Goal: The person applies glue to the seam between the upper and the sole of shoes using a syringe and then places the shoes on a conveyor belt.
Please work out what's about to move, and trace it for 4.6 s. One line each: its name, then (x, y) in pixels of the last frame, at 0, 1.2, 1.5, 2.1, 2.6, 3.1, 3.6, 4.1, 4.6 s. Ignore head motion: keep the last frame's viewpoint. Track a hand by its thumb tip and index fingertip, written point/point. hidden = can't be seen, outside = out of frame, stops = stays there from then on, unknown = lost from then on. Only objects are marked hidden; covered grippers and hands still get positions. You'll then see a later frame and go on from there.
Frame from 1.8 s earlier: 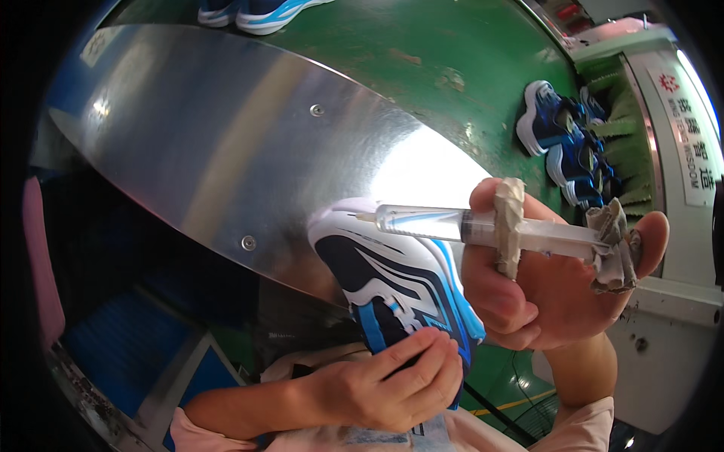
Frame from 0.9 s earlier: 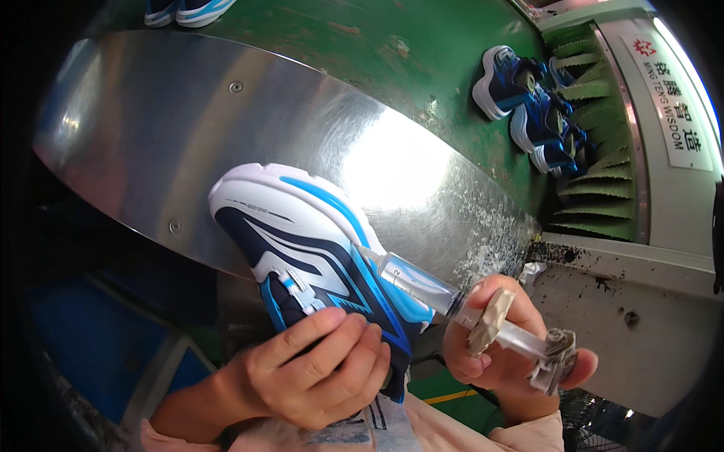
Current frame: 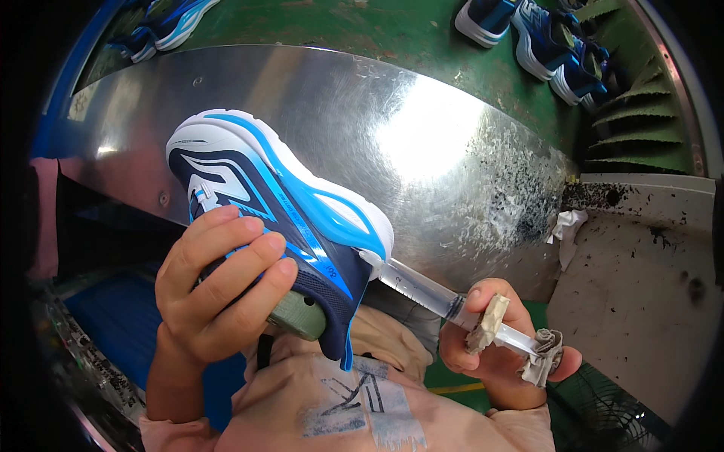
glue syringe with taped grips: (464, 313) (479, 297) (491, 298) (439, 343) (375, 157) (437, 305) (503, 337) (491, 335) (468, 313)
blue and white sneaker: (283, 220) (373, 205) (392, 227) (381, 241) (274, 234) (295, 263) (287, 251) (320, 214) (352, 157)
left hand: (277, 295)/(281, 267) (339, 255)/(370, 151) (387, 237)/(372, 150) (405, 193)/(359, 120) (262, 272)/(272, 279) (285, 314)/(272, 322) (263, 287)/(239, 280) (284, 257)/(262, 197) (322, 165)/(332, 82)
right hand: (593, 360)/(469, 296) (573, 353)/(435, 270) (562, 366)/(449, 270) (482, 438)/(433, 321) (551, 71)/(346, 132) unknown

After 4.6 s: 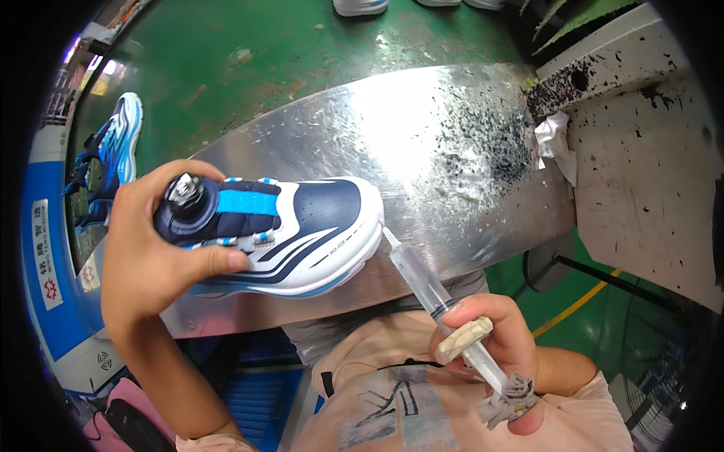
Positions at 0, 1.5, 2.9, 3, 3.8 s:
glue syringe with taped grips: (452, 322) (482, 279) (134, 312) (138, 307) (188, 325)
blue and white sneaker: (271, 235) outside stops
blue and white sneaker: (116, 145) (195, 242) (288, 281) stops
left hand: (247, 264)/(215, 188) (221, 304)/(182, 291) (322, 385)/(320, 370) (323, 385)/(322, 372) (319, 390)/(319, 375)
right hand: (546, 442)/(454, 306) (466, 354)/(474, 247) unknown

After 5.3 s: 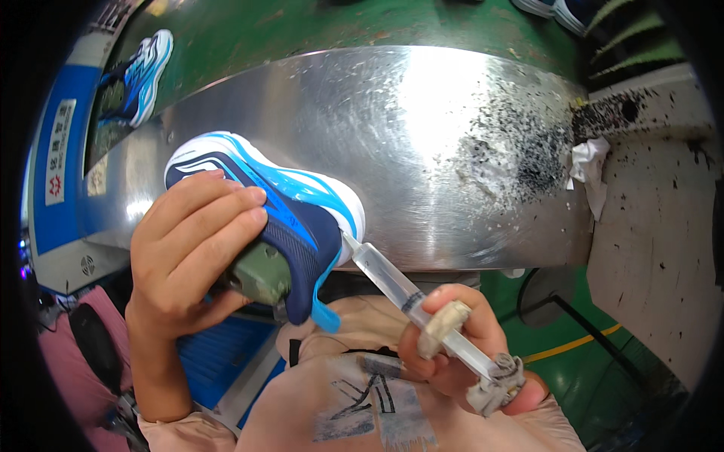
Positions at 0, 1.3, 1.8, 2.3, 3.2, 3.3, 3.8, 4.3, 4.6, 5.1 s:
glue syringe with taped grips: (430, 316) (462, 313) (219, 227) (321, 340) (481, 344) (467, 348) (434, 305) (524, 250) (496, 217) (496, 221)
blue and white sneaker: (271, 215) (321, 242) (253, 259) (291, 276) (270, 249) (268, 237) (274, 184) (230, 42) outside outside
blue and white sneaker: (141, 79) (141, 79) (141, 79) (141, 79) (141, 79) (141, 79) (141, 79) (141, 79) (141, 79) (154, 71)
left hand: (255, 271)/(254, 209) (307, 201)/(297, 138) (237, 307)/(231, 308) (268, 324)/(250, 330) (250, 295)/(199, 267) (248, 285)/(198, 251) (229, 226)/(211, 134) (197, 51)/(208, 21) outside (145, 65)/(119, 68)
right hand: (562, 406)/(406, 290) (568, 352)/(449, 281) outside/(215, 210) unknown

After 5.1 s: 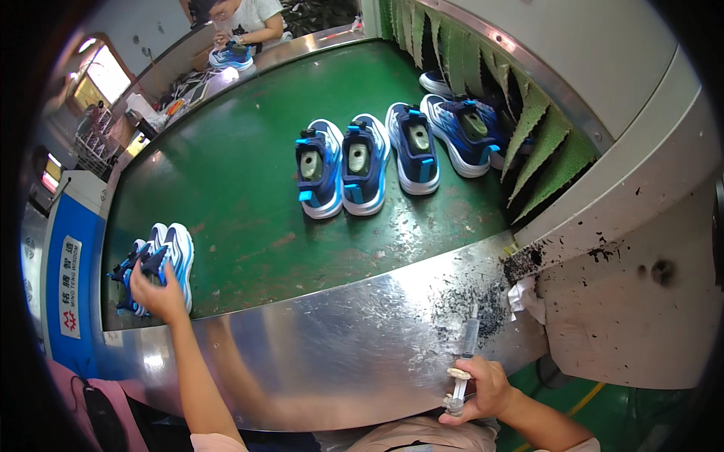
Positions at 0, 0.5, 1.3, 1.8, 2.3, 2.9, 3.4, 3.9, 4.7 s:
glue syringe with taped grips: (464, 364) (471, 346) (493, 343) (433, 407) (224, 404) (231, 414) (303, 439) outside (408, 425)
blue and white sneaker: (170, 266) (191, 291) (288, 354) (307, 416) (310, 416) (309, 416) (301, 416) (298, 419) (305, 409)
left hand: (164, 263)/(140, 262) (163, 310)/(152, 298) (296, 388)/(282, 351) outside/(326, 446) outside outside outside outside (309, 441)/(293, 411)
right hand: (435, 420)/(458, 363) (445, 400)/(469, 337) (484, 364)/(492, 325) (495, 442)/(431, 381) (177, 370)/(209, 392) (158, 419)/(228, 397) outside/(310, 425) outside/(356, 450) (498, 418)/(394, 417)

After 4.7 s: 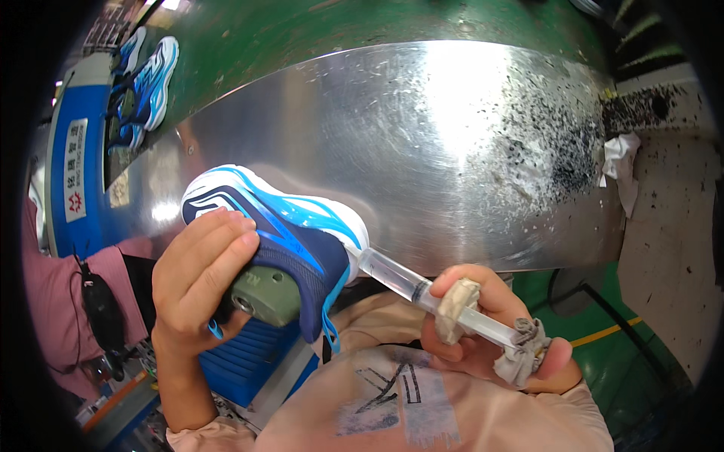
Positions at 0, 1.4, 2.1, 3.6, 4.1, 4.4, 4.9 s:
glue syringe with taped grips: (441, 303) (492, 253) (251, 310) (432, 343) (519, 293) (535, 210) (524, 220)
blue and white sneaker: (281, 237) (329, 216) (308, 277) (295, 222) (244, 104) outside outside
left hand: (266, 296)/(249, 236) (356, 320)/(360, 262) (293, 328)/(266, 337) (264, 255)/(230, 184) (206, 100)/(213, 55) outside (150, 105)/(137, 111)
right hand: (608, 348)/(415, 278) (592, 249)/(484, 240) unknown

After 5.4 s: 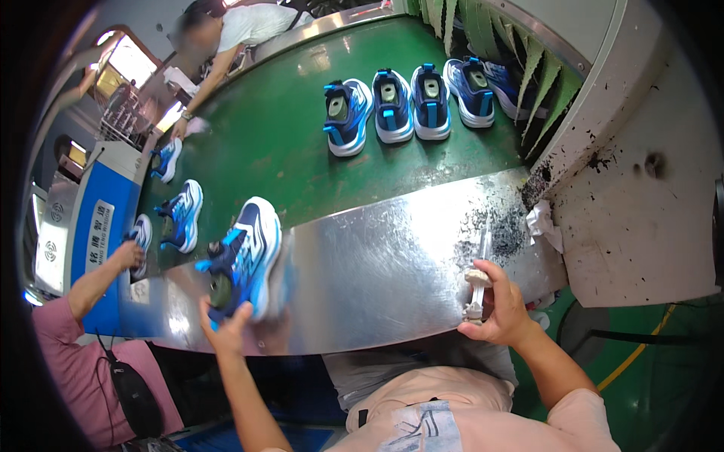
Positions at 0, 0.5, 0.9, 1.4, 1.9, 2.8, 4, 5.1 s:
glue syringe with taped grips: (480, 275) (532, 275) (522, 267) (322, 305) (269, 312) (352, 338) (458, 323) (460, 344)
blue and white sneaker: (243, 262) (312, 298) (343, 327) (360, 339) (369, 332) (354, 339) (348, 326) (395, 324)
left hand: (244, 303)/(222, 291) (295, 320)/(293, 259) (360, 371)/(350, 343) (365, 382)/(366, 375) (368, 387)/(369, 375) (359, 382)/(363, 375) (355, 352)/(342, 320) (387, 286)/(366, 289)
right hand: (454, 329)/(476, 263) (571, 284)/(524, 258) (526, 304)/(521, 258) (365, 221)/(295, 293) (231, 240)/(256, 302) (395, 348)/(356, 329) (540, 305)/(442, 319) (517, 392)/(441, 334)

